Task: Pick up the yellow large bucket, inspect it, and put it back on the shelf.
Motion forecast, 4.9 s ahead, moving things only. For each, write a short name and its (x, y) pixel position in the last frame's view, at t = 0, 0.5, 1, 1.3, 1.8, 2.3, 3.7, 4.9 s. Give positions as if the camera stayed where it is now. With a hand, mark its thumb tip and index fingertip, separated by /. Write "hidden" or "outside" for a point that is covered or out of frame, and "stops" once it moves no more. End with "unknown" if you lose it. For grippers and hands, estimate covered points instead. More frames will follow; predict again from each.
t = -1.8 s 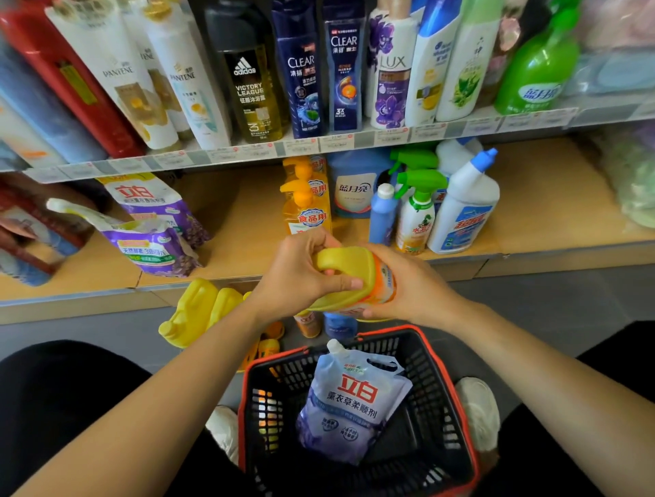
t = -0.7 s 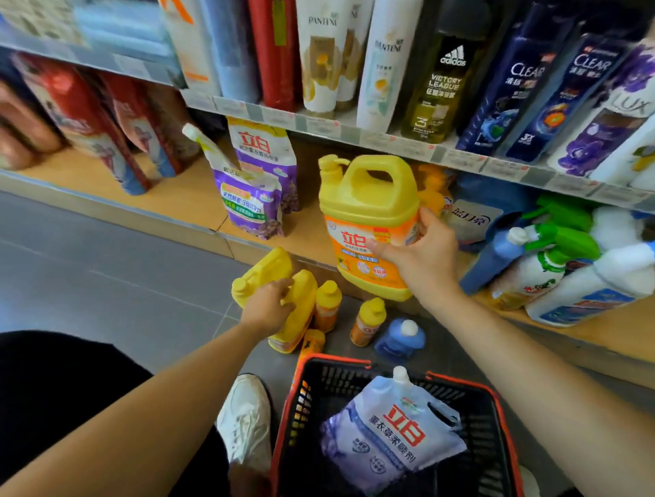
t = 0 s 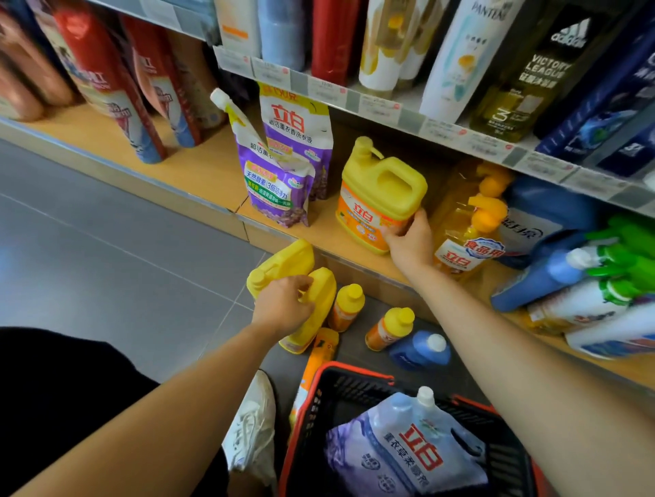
large yellow detergent jug: (379, 200) (383, 200) (412, 196) (422, 193) stops
slim orange bottle with yellow cap: (346, 307) (346, 307) (346, 307) (346, 307) (350, 293) (343, 193) (342, 188) (356, 142)
slim orange bottle with yellow cap: (389, 329) (389, 329) (389, 329) (389, 329) (389, 329) (389, 330) (385, 226) (345, 211)
left hand: (312, 299)/(311, 278) (368, 235)/(328, 187) (382, 220)/(363, 194) (371, 286)/(365, 269) (362, 273)/(360, 251) (353, 159)/(341, 144) (348, 158)/(353, 134) (356, 232)/(338, 199)
right hand: (378, 226)/(402, 211) (439, 249)/(459, 200) (458, 256)/(461, 222) (452, 257)/(457, 224) (410, 291)/(416, 259) (398, 324)/(405, 317) (391, 195)/(397, 188) (351, 185)/(353, 160)

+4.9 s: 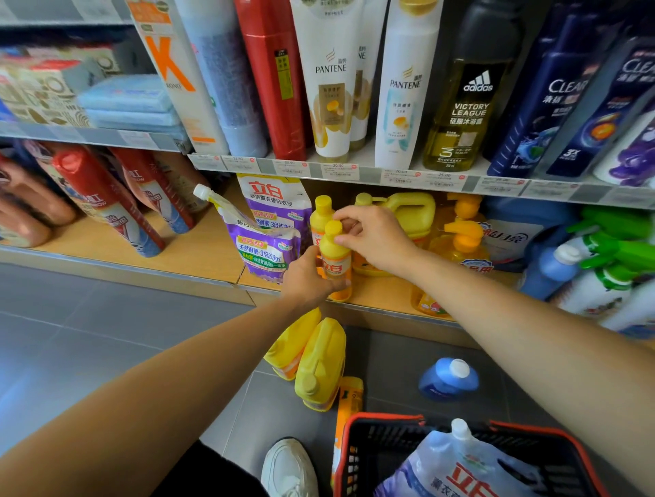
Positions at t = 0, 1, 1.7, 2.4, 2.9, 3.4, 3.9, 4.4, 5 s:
large yellow detergent jug: (401, 225) (390, 232) stops
slim orange bottle with yellow cap: (336, 261) (334, 242) (334, 235) stops
slim orange bottle with yellow cap: (347, 405) (347, 405) (347, 405) (347, 405) (347, 444) (359, 406) (373, 378) (371, 329) (338, 285)
black shopping basket with red rim: (466, 461) (466, 461) outside stops
left hand: (350, 279)/(327, 252) (336, 248)/(318, 234) (332, 360)/(324, 317) (322, 360)/(326, 315) (323, 357)/(326, 314) (323, 355)/(325, 312) (320, 352)/(332, 312) (363, 282)/(356, 260) (347, 277)/(332, 253)
right hand: (333, 240)/(330, 217) (384, 270)/(386, 216) (364, 410)/(354, 390) (373, 429)/(364, 409) (360, 423)/(342, 396) (369, 433)/(350, 394) (385, 401)/(371, 366) (380, 339)/(364, 318) (345, 313)/(350, 285)

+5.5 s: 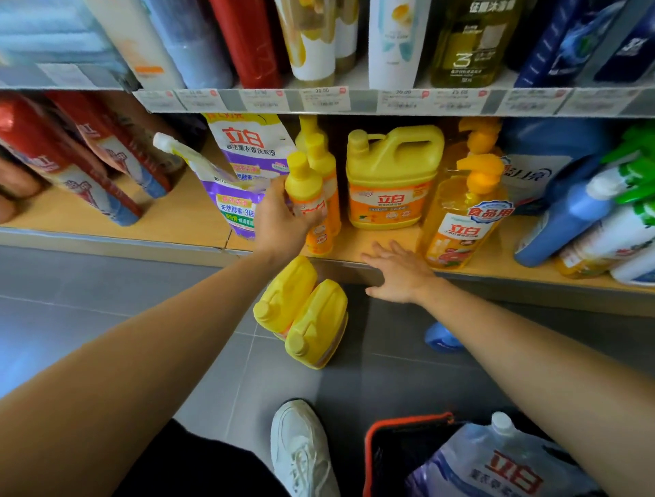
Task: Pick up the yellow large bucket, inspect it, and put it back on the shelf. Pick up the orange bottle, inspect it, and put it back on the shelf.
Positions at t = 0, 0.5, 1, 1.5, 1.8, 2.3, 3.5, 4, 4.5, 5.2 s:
large yellow detergent jug: (317, 324) (317, 324) (317, 324) (337, 333) (380, 283) (372, 217) (414, 174) stops
large yellow detergent jug: (285, 296) (285, 296) (285, 297) (292, 301) (295, 313) (301, 317) (381, 267) (383, 242) (389, 219) (412, 209)
left hand: (325, 207)/(297, 180) (325, 197)/(301, 179) (302, 260)/(288, 255) (300, 284)/(292, 277) (304, 291)/(293, 287) (315, 299)/(309, 288) (375, 280)/(367, 225) (396, 250)/(391, 188) (402, 222)/(400, 167) (441, 223)/(441, 160)
right hand: (364, 289)/(360, 252) (365, 290)/(361, 252) (331, 316)/(315, 274) (335, 330)/(342, 313) (369, 236)/(380, 241) (361, 188)/(389, 176) (470, 228)/(488, 179) (470, 226)/(487, 179) (471, 227)/(487, 178) (463, 240)/(486, 185)

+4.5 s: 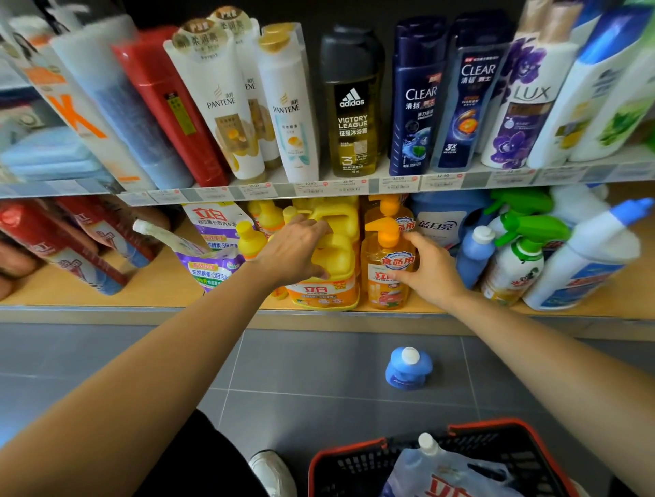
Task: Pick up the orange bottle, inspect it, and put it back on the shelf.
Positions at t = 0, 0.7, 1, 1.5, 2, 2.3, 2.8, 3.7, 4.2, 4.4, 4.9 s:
orange pump bottle: (388, 265) (391, 270) (420, 287) (556, 474) outside (535, 474) outside outside outside outside (547, 485)
left hand: (331, 274)/(326, 231) (354, 273)/(349, 226) (391, 268)/(374, 233) (476, 325)/(484, 276) (507, 329)/(509, 295) (469, 326)/(480, 304) (458, 318)/(481, 281) (438, 327)/(449, 278) (409, 302)/(436, 276) (417, 310)/(430, 280) (416, 308)/(412, 289)
right hand: (389, 273)/(397, 234) (383, 284)/(397, 239) (398, 292)/(416, 235) (507, 404)/(467, 316) (540, 416)/(473, 341) (476, 386)/(460, 320) (515, 413)/(454, 344) (476, 404)/(457, 319) (490, 380)/(472, 332) (491, 382)/(473, 334) (483, 382)/(455, 312)

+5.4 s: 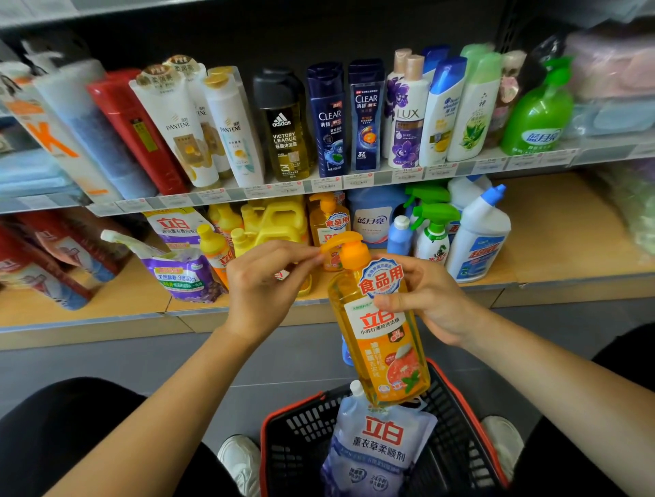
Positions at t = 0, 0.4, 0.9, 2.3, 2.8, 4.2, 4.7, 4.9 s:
orange pump bottle: (377, 323) (384, 297) (384, 267) (375, 272) (368, 279) (376, 253) (309, 281) (276, 305)
left hand: (315, 256)/(314, 248) (352, 305)/(356, 285) (373, 330)/(348, 302) (359, 285)/(355, 261) (354, 265)/(331, 269) (336, 297)/(334, 294) (285, 267)/(276, 259) (295, 283)/(288, 267)
right hand: (376, 302)/(365, 264) (388, 273)/(383, 246) (407, 235)/(403, 229) (364, 305)/(375, 257) (366, 314)/(370, 251) (401, 247)/(420, 225) (352, 299)/(354, 296) (341, 294)/(344, 283)

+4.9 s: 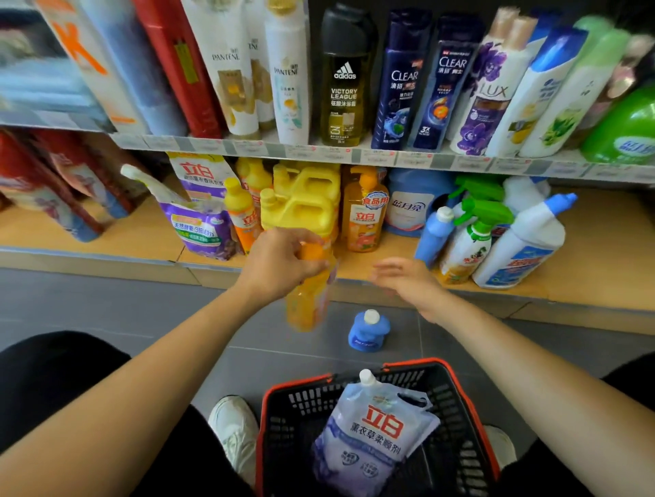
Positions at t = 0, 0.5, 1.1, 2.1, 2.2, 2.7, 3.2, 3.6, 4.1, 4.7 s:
orange pump bottle: (310, 285) (303, 311) (306, 324) (309, 338) stops
orange pump bottle: (364, 210) (364, 210) (369, 221) (399, 321) (396, 326) (394, 313) (403, 316) (395, 357) (407, 326) (399, 321)
left hand: (327, 261)/(322, 243) (315, 295)/(309, 280) (301, 318)/(309, 294) (391, 303)/(408, 274) (390, 296)/(406, 261) (403, 269)/(411, 216) (400, 260)/(397, 214) (391, 281)/(410, 241) (366, 253)/(373, 236) (378, 290)/(368, 280)
right hand: (370, 281)/(373, 269) (362, 216)/(386, 184) (362, 226)/(384, 198) (405, 343)/(401, 270) (411, 345)/(404, 270) (391, 333)/(394, 253) (384, 321)/(404, 248) (408, 349)/(377, 294) (394, 328)/(393, 258) (386, 345)/(383, 266)

